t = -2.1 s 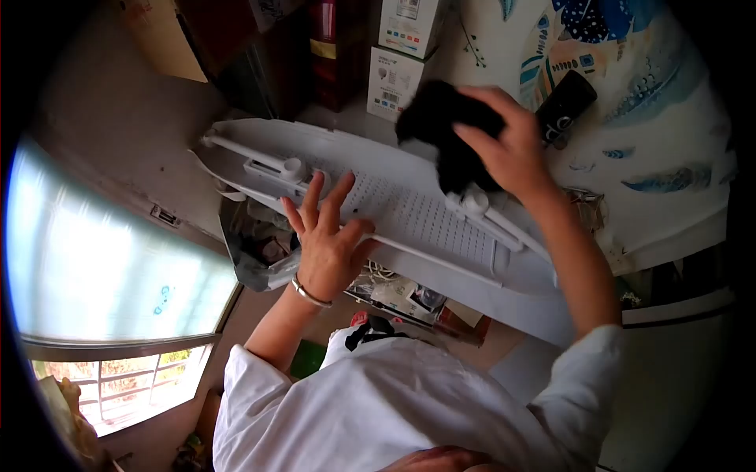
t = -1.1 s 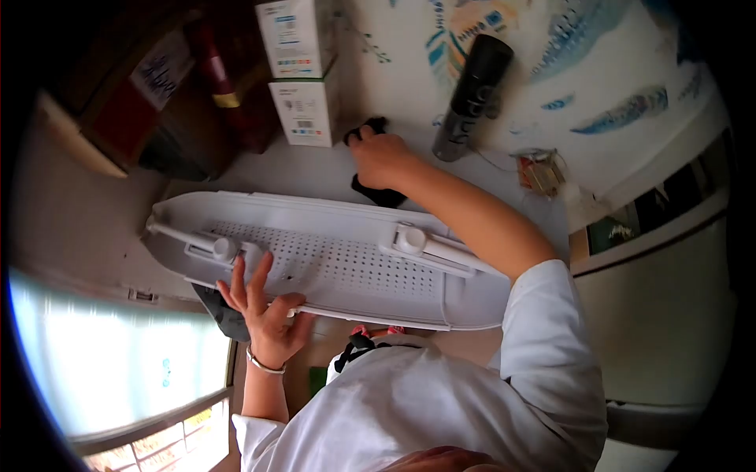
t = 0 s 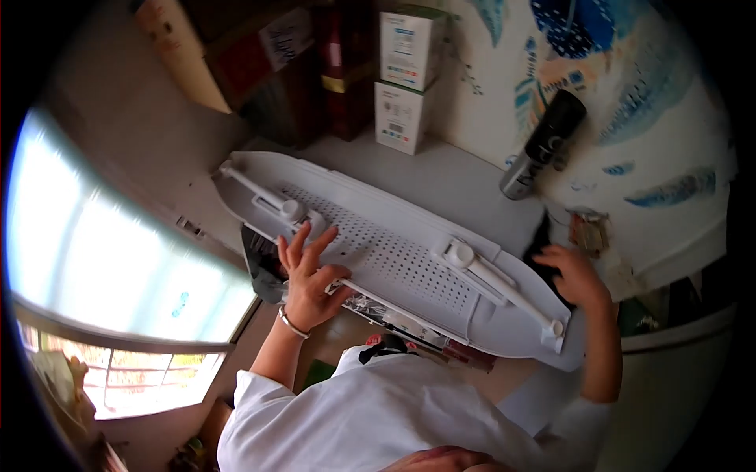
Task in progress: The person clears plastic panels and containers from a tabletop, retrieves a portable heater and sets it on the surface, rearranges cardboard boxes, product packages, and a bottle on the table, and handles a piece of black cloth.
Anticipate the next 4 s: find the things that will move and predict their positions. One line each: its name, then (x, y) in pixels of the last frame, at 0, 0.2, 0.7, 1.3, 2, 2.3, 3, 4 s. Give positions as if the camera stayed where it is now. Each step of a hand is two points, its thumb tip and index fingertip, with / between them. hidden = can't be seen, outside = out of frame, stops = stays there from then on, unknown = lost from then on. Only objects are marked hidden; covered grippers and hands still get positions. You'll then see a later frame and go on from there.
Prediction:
white perforated plastic panel: (378, 250) (370, 245) (374, 248) (384, 250) (391, 248) (385, 249) (362, 264) (396, 270)
black cloth: (542, 254) (572, 289) (597, 368) (606, 283) (552, 257) (556, 267) (560, 277) (560, 277)
left hand: (354, 285)/(344, 276) (358, 286)/(342, 276) (359, 283)/(345, 274) (357, 284)/(346, 272) (265, 240)/(257, 229) (284, 234)/(294, 238) (281, 281)/(283, 258) (263, 281)/(260, 263)
right hand: (560, 279)/(537, 258) (586, 317)/(570, 293) (608, 366)/(611, 349) (622, 297)/(622, 263) (567, 262)/(548, 251) (571, 284)/(550, 266) (526, 305)/(538, 260) (576, 323)/(609, 261)

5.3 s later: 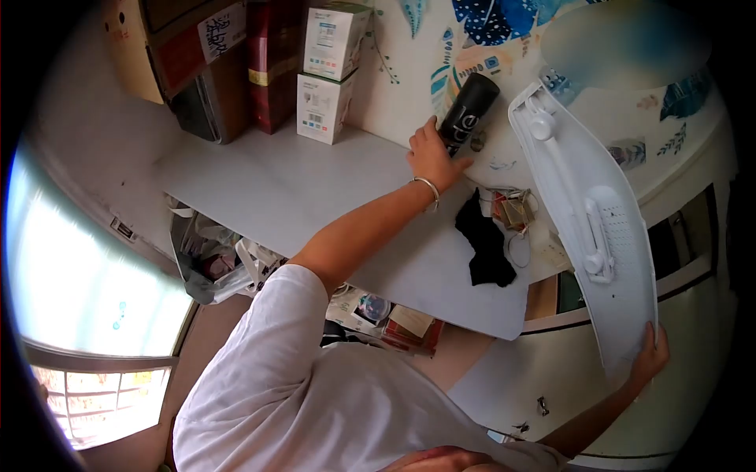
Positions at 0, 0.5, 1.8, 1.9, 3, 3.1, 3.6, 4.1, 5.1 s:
white perforated plastic panel: (597, 224) (568, 205) (482, 167) (480, 163) (391, 126) (390, 121) (395, 131) stops
black and silver bottle: (463, 120) (437, 137) (432, 152) stops
white and green product box: (334, 41) (334, 41) (327, 59) stops
white product box with barcode: (324, 106) (324, 106) (322, 133) (314, 137) stops
left hand: (465, 164)/(430, 121) (438, 180)/(416, 146) (332, 129)/(275, 97) (309, 113)/(261, 97) (209, 108)/(159, 103) (216, 107)/(165, 91) (215, 110)/(164, 90) (213, 111)/(166, 90) (218, 116)/(167, 93)
right hand: (651, 326)/(654, 321) (631, 280)/(635, 276) (547, 179)/(553, 179) (538, 172)/(544, 173) (486, 133)/(493, 132) (486, 132)/(494, 133) (483, 133)/(492, 136) (497, 119)/(493, 117) (509, 124)/(497, 118)

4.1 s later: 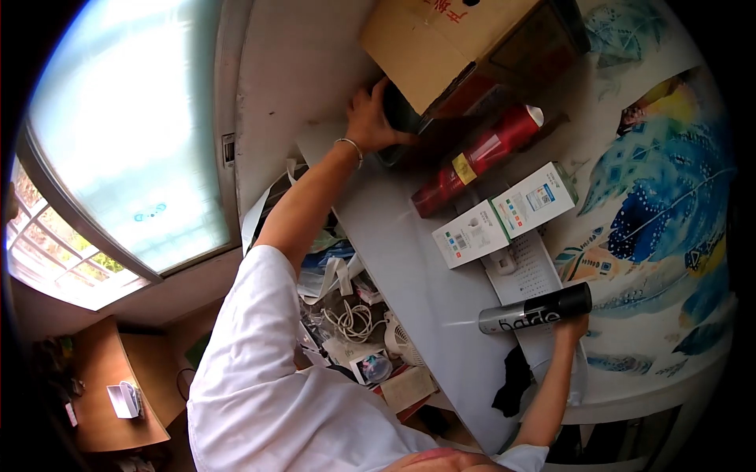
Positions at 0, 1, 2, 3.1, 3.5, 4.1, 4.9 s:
white perforated plastic panel: (523, 271) (521, 274) (514, 259) (529, 261) (527, 257) (522, 260) (513, 262)
large cardboard box: (467, 53) (464, 71) (439, 66) (439, 49) (451, 41) (451, 41) hidden
dark brown case: (416, 132) (416, 142) (393, 138) (394, 135) (389, 169) stops
left hand: (412, 140)/(387, 78) (413, 148)/(391, 84) (386, 145)/(360, 80) (394, 145)/(364, 94) (431, 225)/(435, 176) (426, 229)/(418, 182) (273, 294)/(255, 281)
right hand: (576, 299)/(573, 294) (580, 306)/(575, 296) (546, 253)/(551, 257) (557, 319)/(575, 303) (549, 301)/(568, 288) (557, 307)/(573, 291) (442, 420)/(438, 405)

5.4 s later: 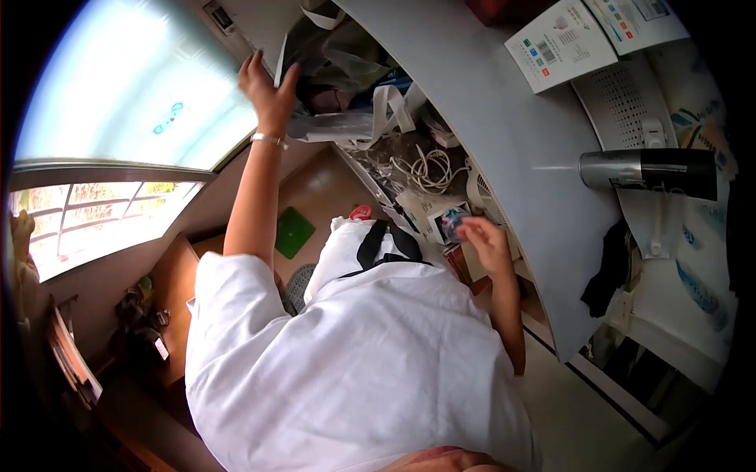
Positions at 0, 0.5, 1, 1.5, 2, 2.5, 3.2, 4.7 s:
white tote bag with black lettering: (343, 88) (343, 86) (342, 92) (357, 89) (376, 88) (293, 172) (315, 170) (331, 183)
left hand: (296, 67)/(259, 50) (334, 37)/(342, 20) (359, 68)/(363, 63) (304, 42)/(306, 43) (210, 70)/(213, 72) (237, 189)/(237, 194) (311, 203)/(306, 201) (362, 173)/(359, 169)
right hand: (466, 229)/(461, 219) (399, 122)/(409, 109) (400, 100)/(403, 96) (445, 192)/(442, 190) (436, 213)/(435, 211) (437, 210)/(436, 209) (464, 250)/(466, 248) (423, 96)/(428, 77)

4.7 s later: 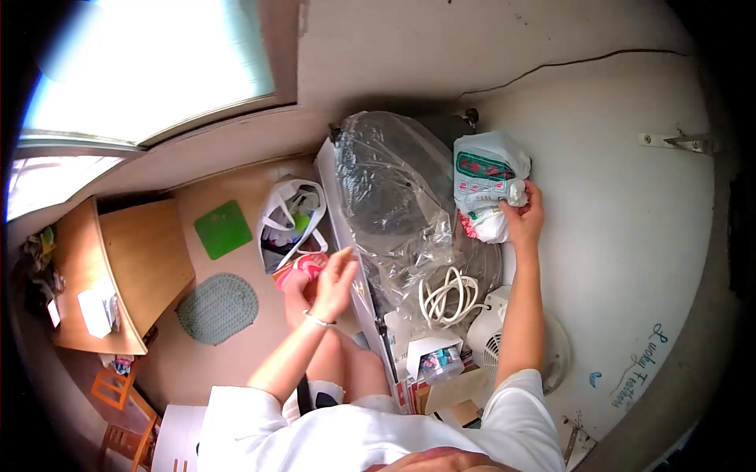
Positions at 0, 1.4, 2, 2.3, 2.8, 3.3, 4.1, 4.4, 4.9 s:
white plastic bag with green print: (489, 185) (462, 415) (443, 439) (438, 435) (453, 409) (451, 393) stops
white portable fan heater: (508, 336) (508, 336) (508, 336) (508, 336) (508, 336) (508, 336) (508, 336) (518, 362) (515, 366)
left hand: (354, 264)/(350, 250) (380, 227)/(381, 225) (387, 208)/(377, 202) (390, 208)/(373, 199) (383, 207)/(357, 199) (392, 259)/(385, 268) (414, 261)/(398, 255) (412, 260)/(394, 247) (404, 265)/(394, 249)
right hand: (500, 203)/(522, 182) (468, 441)/(486, 435) (448, 458)/(462, 455) (440, 455)/(454, 451) (454, 433)/(473, 429) (451, 417)/(476, 405) (506, 383)/(532, 371) (509, 387)/(540, 379) (509, 395)/(535, 389)

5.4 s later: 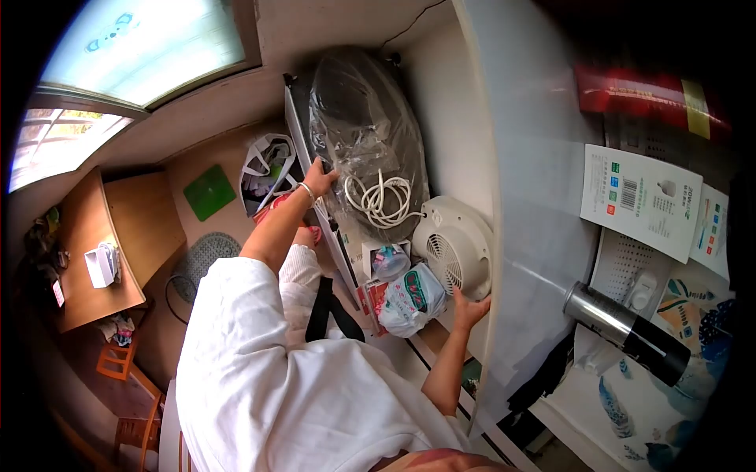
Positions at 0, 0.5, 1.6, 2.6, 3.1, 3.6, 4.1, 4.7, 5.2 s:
white portable fan heater: (454, 248) (452, 243) (430, 238) (430, 238) (430, 238) (430, 238) hidden hidden hidden
left hand: (340, 172)/(330, 162) (344, 166)/(322, 158) (341, 153)/(334, 163) (310, 165)/(308, 168) (300, 165)/(296, 167) (285, 187)/(279, 184) (298, 160)/(298, 156) (344, 75)/(333, 44) outside
right hand: (458, 284)/(499, 281) (465, 275)/(504, 272) (451, 301)/(467, 301) (428, 327)/(444, 330) (433, 316)/(449, 320) (431, 321)/(444, 327) (429, 314)/(439, 316) (421, 320)/(432, 321) (418, 327)/(431, 325)

